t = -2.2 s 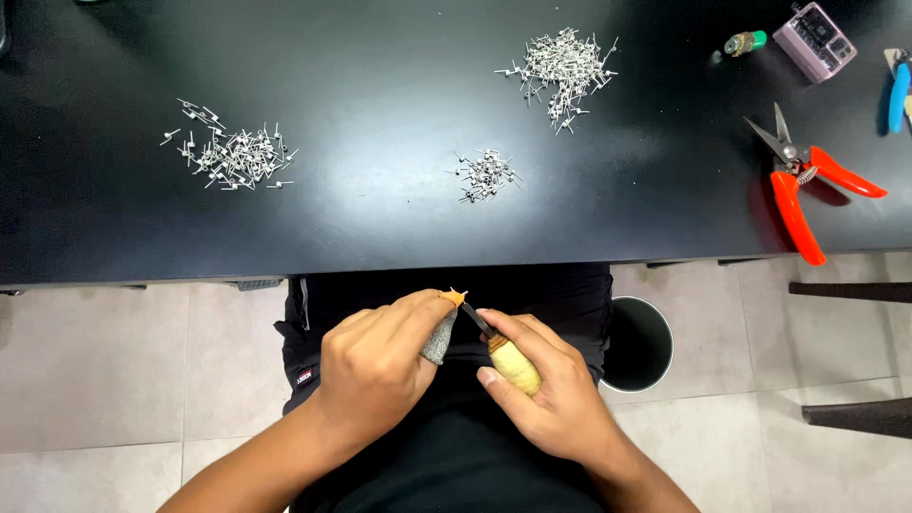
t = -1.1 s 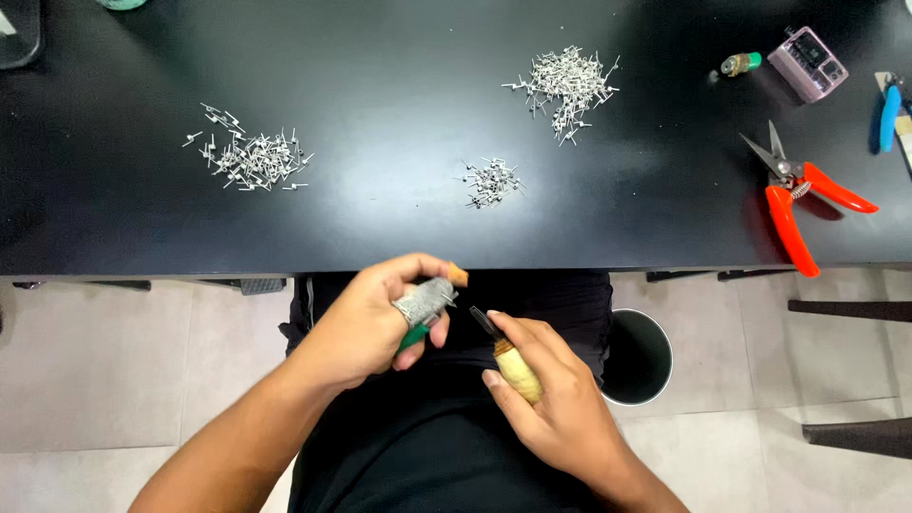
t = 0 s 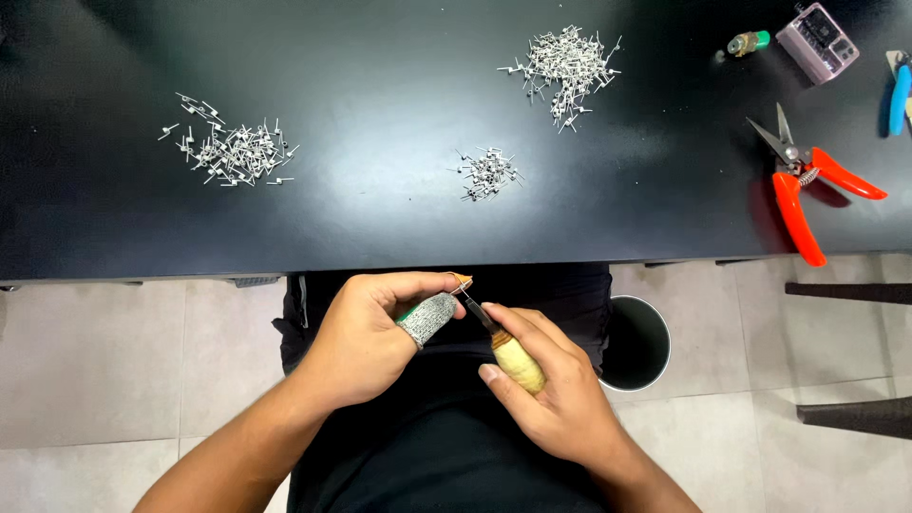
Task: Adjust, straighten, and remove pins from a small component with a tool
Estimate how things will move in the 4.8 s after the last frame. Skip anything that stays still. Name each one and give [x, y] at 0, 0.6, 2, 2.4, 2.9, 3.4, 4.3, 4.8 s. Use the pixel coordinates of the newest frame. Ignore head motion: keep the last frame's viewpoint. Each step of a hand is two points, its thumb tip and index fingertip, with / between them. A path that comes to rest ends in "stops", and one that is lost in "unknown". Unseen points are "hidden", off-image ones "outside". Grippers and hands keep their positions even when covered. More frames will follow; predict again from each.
flat metal tool with pale yellow handle: [510, 351] [506, 357] [511, 356] [504, 363] [510, 352] [553, 392] [592, 309] [547, 153]
green-handled pin holder: [409, 313] [415, 322] hidden [435, 352] hidden hidden hidden [220, 178]
small metal component with pins: [462, 288] [469, 296] [463, 297] [452, 306] [459, 313] [446, 436] [439, 381] hidden
left hand: [450, 313]/[468, 283] [464, 311]/[479, 304] [425, 322]/[456, 306] [447, 313]/[455, 314] [449, 329]/[447, 314] [428, 450]/[433, 439] [411, 383]/[382, 387] [234, 157]/[220, 106]
right hand: [486, 368]/[487, 307] [488, 367]/[492, 310] [487, 372]/[484, 311] [483, 375]/[475, 318] [511, 353]/[498, 315] [541, 410]/[506, 399] [570, 305]/[566, 291] [536, 176]/[532, 151]

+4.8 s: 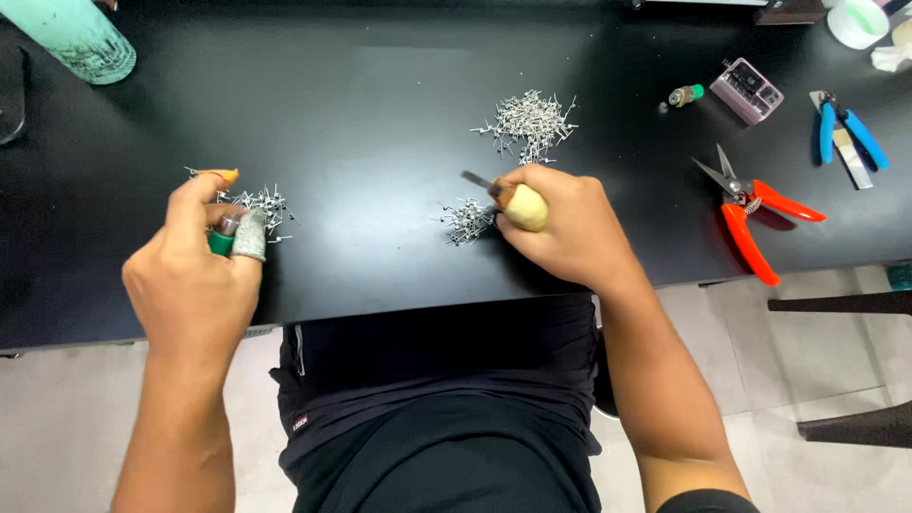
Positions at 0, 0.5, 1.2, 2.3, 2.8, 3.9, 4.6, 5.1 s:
flat metal tool with pale yellow handle: [514, 201] [518, 225] [562, 323] [497, 381] [494, 378] [495, 384] [491, 384] [500, 385]
green-handled pin holder: [222, 241] [357, 328] hidden [415, 357] hidden [404, 346] [408, 353] [417, 370]
small metal component with pins: hidden hidden [502, 333] [457, 325] [456, 316] [446, 320] [452, 328] [451, 330]
left hand: [234, 221]/[224, 179] [395, 317]/[383, 276] [455, 347]/[485, 337] [449, 351]/[459, 317] [418, 332]/[445, 313] [410, 359]/[452, 325] [420, 361]/[455, 328] [416, 350]/[444, 342]
right hand: [507, 221]/[501, 200] [513, 240]/[505, 218] [510, 334]/[528, 313] [476, 395]/[475, 339] [477, 392]/[476, 336] [476, 400]/[472, 344] stops

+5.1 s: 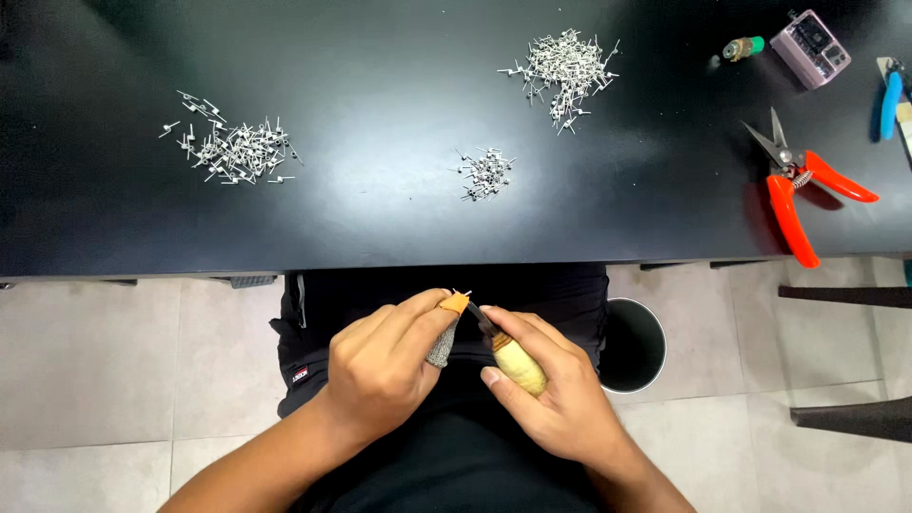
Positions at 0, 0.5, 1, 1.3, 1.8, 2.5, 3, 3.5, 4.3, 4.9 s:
flat metal tool with pale yellow handle: [510, 355] [504, 361] [509, 355] [564, 369] [548, 397] [575, 183] [555, 186] [577, 165] [555, 206] [621, 267]
green-handled pin holder: [422, 333] [431, 352] hidden hidden hidden [215, 192] [225, 198] [252, 219] [393, 292] [406, 304]
small metal component with pins: [463, 294] [453, 308] [462, 309] [459, 343] [450, 429] hidden hidden hidden hidden hidden
left hand: [423, 313]/[454, 306] [447, 310]/[454, 313] [450, 319]/[446, 309] [447, 419]/[449, 395] [439, 429]/[436, 435] [248, 153]/[217, 127] [244, 171]/[234, 133] [294, 185]/[262, 151] [435, 293]/[432, 258] [484, 329]/[511, 312]
right hand: [487, 371]/[483, 310] [484, 374]/[475, 319] [503, 352]/[495, 311] [550, 381]/[528, 362] [535, 396]/[503, 399] [554, 208]/[548, 159] [563, 215]/[536, 183] [539, 192]/[536, 148] [549, 207]/[539, 198] [562, 291]/[587, 251]

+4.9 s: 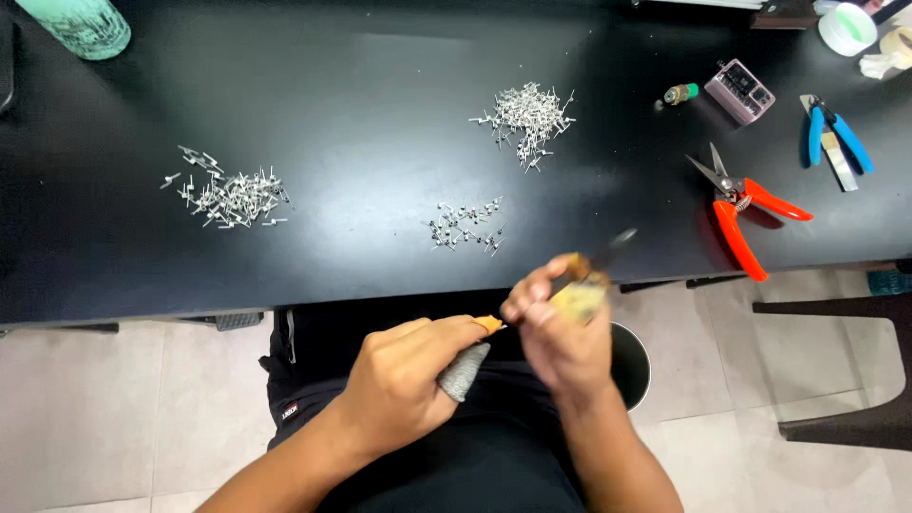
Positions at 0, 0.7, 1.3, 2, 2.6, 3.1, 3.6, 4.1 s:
flat metal tool with pale yellow handle: [586, 285] [504, 362] [495, 373] stops
green-handled pin holder: [393, 327] [408, 339] [413, 345] [408, 343] [404, 342] [411, 341] hidden hidden
small metal component with pins: [504, 323] [453, 306] [460, 313] [458, 315] [456, 315] [456, 316] [454, 311] [451, 323]
left hand: [465, 346]/[489, 329] [451, 333]/[459, 306] [446, 344]/[461, 311] [439, 331]/[458, 315] [435, 338]/[458, 315] [434, 341]/[455, 313] [420, 335]/[447, 320] [427, 340]/[450, 332]
right hand: [535, 309]/[555, 272] [482, 381]/[485, 312] [473, 385]/[476, 329] [478, 383]/[475, 330] [473, 385]/[473, 330] [473, 389]/[471, 333] [476, 387]/[472, 331] [474, 391]/[468, 338]

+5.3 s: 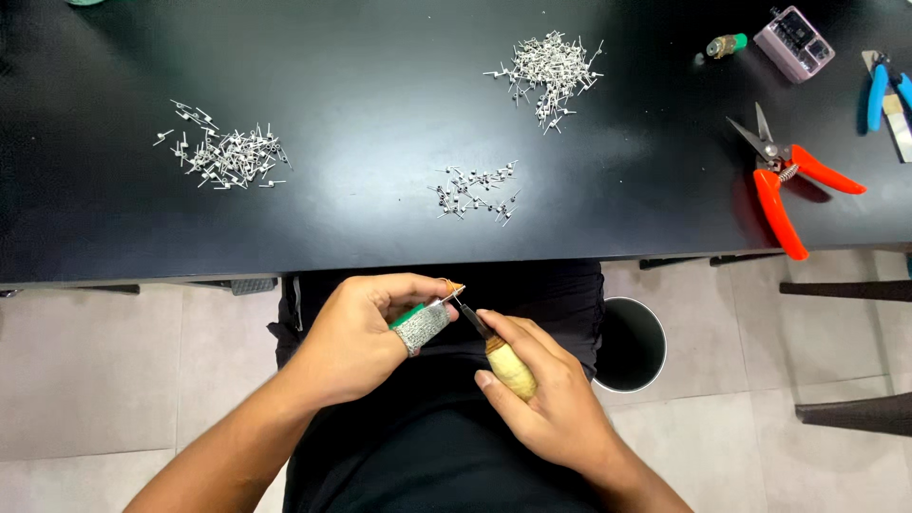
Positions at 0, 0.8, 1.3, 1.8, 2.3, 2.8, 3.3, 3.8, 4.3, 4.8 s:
flat metal tool with pale yellow handle: [503, 358] [500, 360] [498, 356] [508, 352] [503, 355] [494, 354] [540, 364] [524, 389] [565, 304] [542, 202]
green-handled pin holder: [410, 315] [411, 312] [419, 321] [422, 327] [425, 333] [416, 334] hidden hidden hidden [203, 187]
small metal component with pins: [453, 294] [456, 287] [464, 299] [460, 293] [450, 302] [453, 303] [436, 406] [437, 418] [433, 385] hidden
left hand: [449, 322]/[462, 295] [440, 316]/[461, 288] [443, 324]/[465, 296] [428, 314]/[451, 306] [452, 318]/[441, 293] [447, 312]/[443, 299] [426, 420]/[425, 414] [428, 421]/[424, 428] [397, 396]/[383, 394] [219, 158]/[206, 118]
right hand: [482, 373]/[481, 315] [481, 374]/[482, 315] [478, 370]/[478, 315] [486, 369]/[484, 310] [484, 367]/[477, 314] [490, 356]/[481, 309] [524, 379]/[501, 376] [507, 390]/[480, 388] [542, 320]/[537, 303] [533, 206]/[527, 193]

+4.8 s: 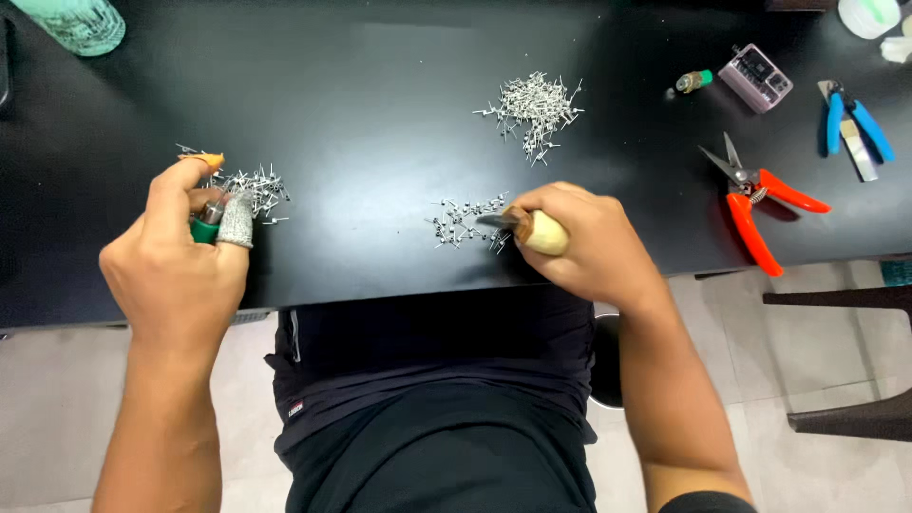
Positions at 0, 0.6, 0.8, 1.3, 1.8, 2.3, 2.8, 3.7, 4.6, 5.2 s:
flat metal tool with pale yellow handle: [530, 229] [596, 239] [570, 302] [497, 344] [488, 361] [487, 361] [485, 366] [487, 367] stops
green-handled pin holder: [205, 227] [297, 276] [327, 293] [400, 332] [402, 338] hidden hidden [396, 337] [405, 350] [411, 359]
small metal component with pins: hidden hidden [497, 313] [443, 298] [444, 303] [447, 297] [441, 306] [440, 311] [440, 308] [443, 322]
left hand: [221, 198]/[210, 162] [437, 324]/[448, 302] [445, 340]/[483, 321] [437, 319]/[444, 290] [435, 328]/[445, 296] [411, 314]/[436, 296] [404, 332]/[432, 303] [418, 335]/[442, 312] [408, 331]/[432, 320] [427, 332]/[444, 330]
right hand: [522, 234]/[516, 221] [534, 239]/[559, 226] [517, 311]/[537, 288] [476, 362]/[488, 287] [468, 376]/[465, 320] [469, 373]/[465, 318] [468, 381]/[463, 326] [469, 384]/[464, 328] [468, 383]/[462, 325] [471, 388]/[461, 334]

